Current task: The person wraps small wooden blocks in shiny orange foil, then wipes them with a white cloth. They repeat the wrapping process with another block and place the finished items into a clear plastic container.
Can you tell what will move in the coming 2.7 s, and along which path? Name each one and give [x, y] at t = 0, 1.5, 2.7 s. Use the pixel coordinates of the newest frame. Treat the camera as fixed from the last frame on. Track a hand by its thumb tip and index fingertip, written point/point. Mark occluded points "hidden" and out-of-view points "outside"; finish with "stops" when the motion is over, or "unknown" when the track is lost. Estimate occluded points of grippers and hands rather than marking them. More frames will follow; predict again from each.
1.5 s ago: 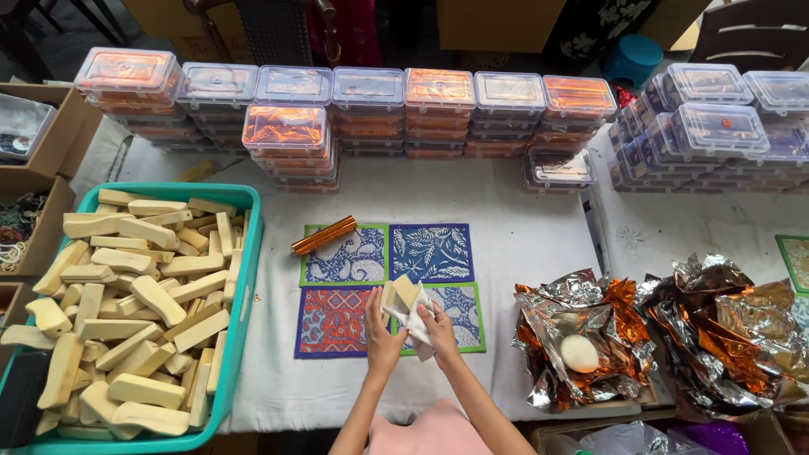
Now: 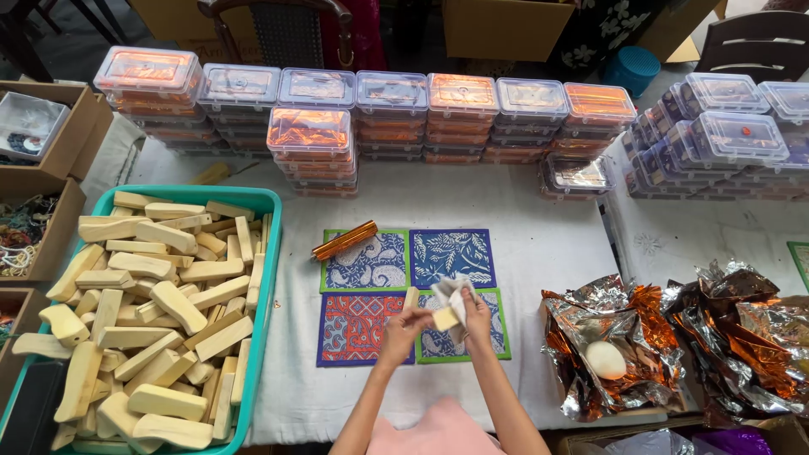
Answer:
left hand: [425, 316]/[428, 309] [448, 348]/[450, 324] [460, 347]/[441, 305]

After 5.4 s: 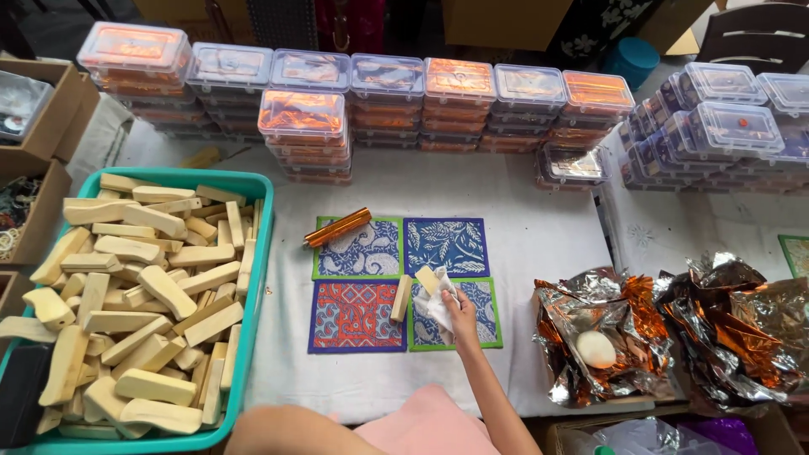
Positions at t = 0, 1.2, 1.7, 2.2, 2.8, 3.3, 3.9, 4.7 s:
white cloth: [435, 303] [441, 277] [437, 291] [445, 280] [435, 276] [441, 295] [448, 285] [432, 282]
pale wooden block: [429, 281] [445, 307] [414, 287] [430, 306] [437, 308] [419, 292] [454, 311] [417, 277]
right hand: [446, 292]/[441, 288] [451, 287]/[436, 279] [442, 290]/[433, 289] [455, 278]/[449, 270] [447, 286]/[435, 281] [444, 290]/[435, 288] [478, 280]/[461, 274] [437, 309]/[434, 285]

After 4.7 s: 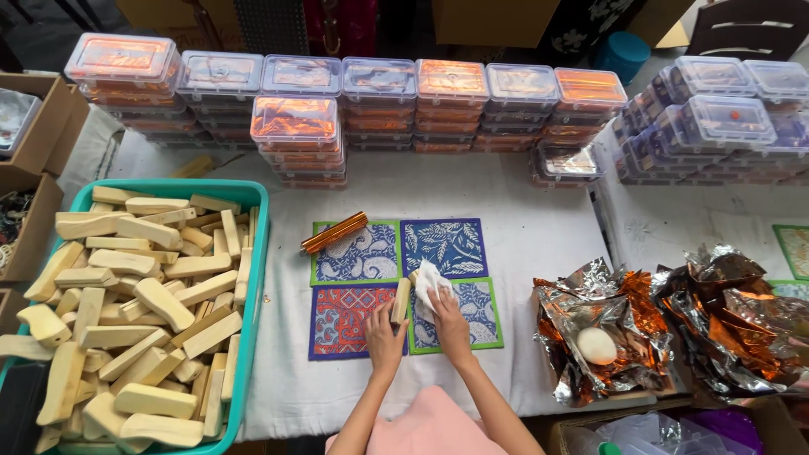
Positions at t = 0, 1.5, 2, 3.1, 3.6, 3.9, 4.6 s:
white cloth: [431, 283] [424, 300] [456, 288] [432, 297] [446, 278] [452, 274] [424, 294]
pale wooden block: [401, 301] [410, 292] [442, 305] [412, 285] [429, 309] [447, 313] [405, 285]
left hand: [408, 319]/[391, 299] [416, 311]/[405, 283] [436, 319]/[428, 301] [416, 305]/[406, 276] [433, 318]/[422, 308] [443, 329]/[439, 315] [420, 306]/[390, 275]
right hand: [436, 309]/[433, 286] [432, 298]/[428, 292] [470, 290]/[457, 284] [437, 295]/[430, 290] [465, 282]/[455, 275] [467, 281]/[456, 274] [428, 297]/[420, 291]

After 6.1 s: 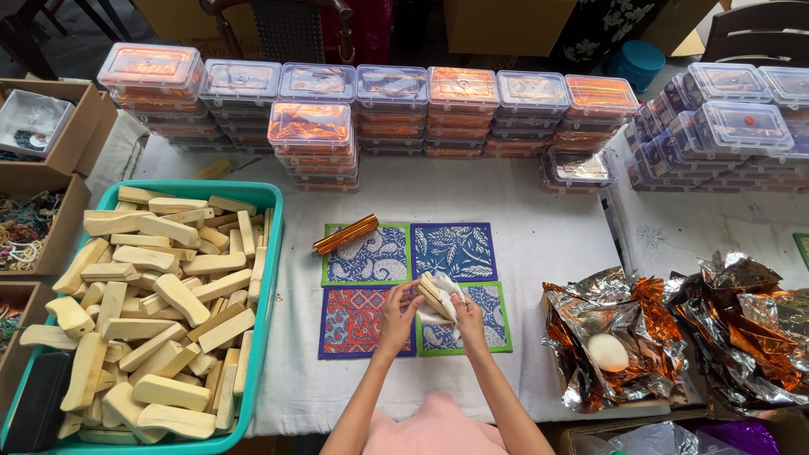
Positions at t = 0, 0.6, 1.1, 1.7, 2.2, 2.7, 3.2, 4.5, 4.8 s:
white cloth: [446, 293] [463, 273] [428, 289] [454, 284] [450, 292] [449, 286] [443, 300] [453, 317] [446, 310]
pale wooden block: [432, 298] [464, 314] [423, 280] [443, 307] [455, 316] [453, 312] [426, 309] [445, 344] [446, 345]
left hand: [427, 300]/[415, 280] [452, 329]/[450, 320] [435, 318]/[408, 290] [433, 312]/[425, 299] [454, 330]/[424, 295] [448, 327]/[436, 305] [418, 309]/[410, 297] [455, 380]/[452, 315] [459, 374]/[453, 315]
right hand: [453, 294]/[443, 294] [478, 283]/[470, 281] [445, 298]/[438, 289] [464, 288]/[459, 285] [465, 293]/[449, 289] [472, 287]/[449, 280] [452, 298]/[453, 294] [451, 311]/[436, 311] [452, 306]/[440, 300]

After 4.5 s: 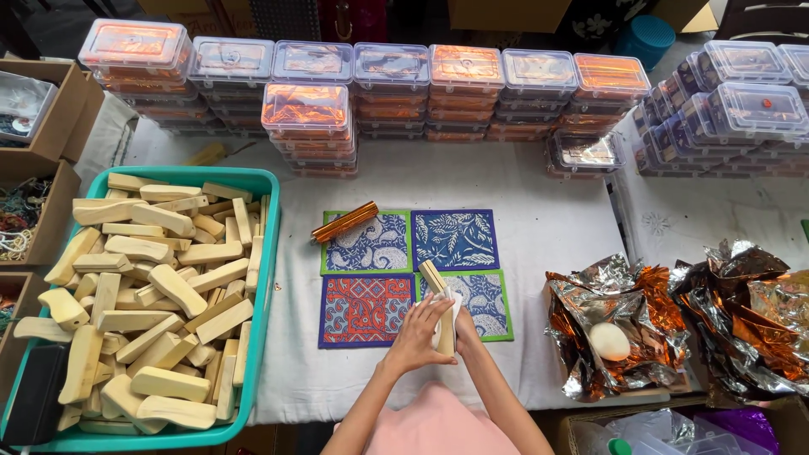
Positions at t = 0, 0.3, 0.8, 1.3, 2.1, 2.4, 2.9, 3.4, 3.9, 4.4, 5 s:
white cloth: [453, 303] [446, 297] [527, 241] [527, 259] stops
pale wooden block: [434, 278] [434, 278] [434, 278] [434, 278] [428, 288] [434, 286] [429, 292] [425, 294] stops
pale wooden block: [445, 330] [446, 331] [413, 300] [404, 305] [418, 286] stops
left hand: [456, 366]/[452, 302] [459, 361]/[453, 302] [405, 302]/[408, 283] [392, 305]/[397, 299] [425, 292]/[415, 278] [428, 295]/[417, 276] [420, 302]/[421, 279] [407, 305]/[404, 282] [407, 300]/[404, 275] stops
right hand: [451, 296]/[435, 297] [452, 292]/[439, 286] [513, 253]/[526, 236] [454, 284]/[461, 265] [432, 294]/[427, 283] [435, 296]/[433, 282] [437, 300]/[435, 269] stops

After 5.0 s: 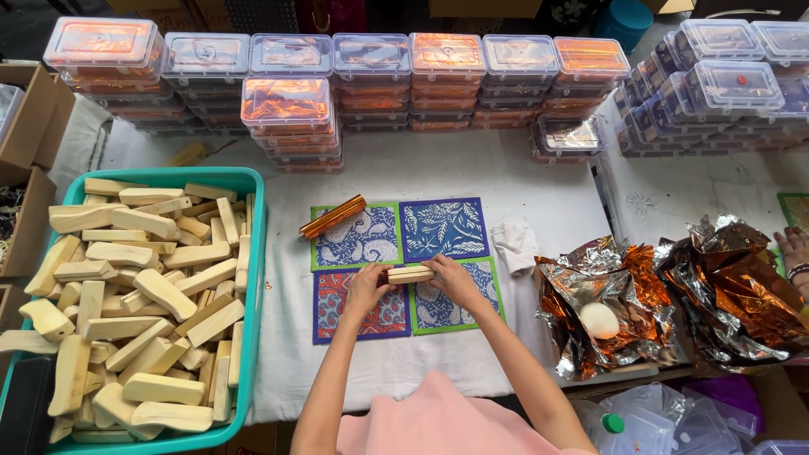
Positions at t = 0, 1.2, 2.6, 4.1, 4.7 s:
pale wooden block: [411, 277] [424, 274] [424, 274] [415, 273] [459, 277]
pale wooden block: [410, 270] [423, 268] [423, 268] [415, 267] [462, 271]
orange and silver foil sheet: [594, 293] [607, 288] [544, 242] [371, 236] [381, 253]
left hand: [394, 288]/[390, 267] [551, 275]/[546, 272] [491, 227]/[493, 230] [406, 270]/[401, 259] [425, 286]/[421, 280]
right hand: [429, 285]/[422, 262] [663, 295]/[666, 289] [599, 322]/[612, 295] [418, 284]/[415, 259] [464, 290]/[467, 268]

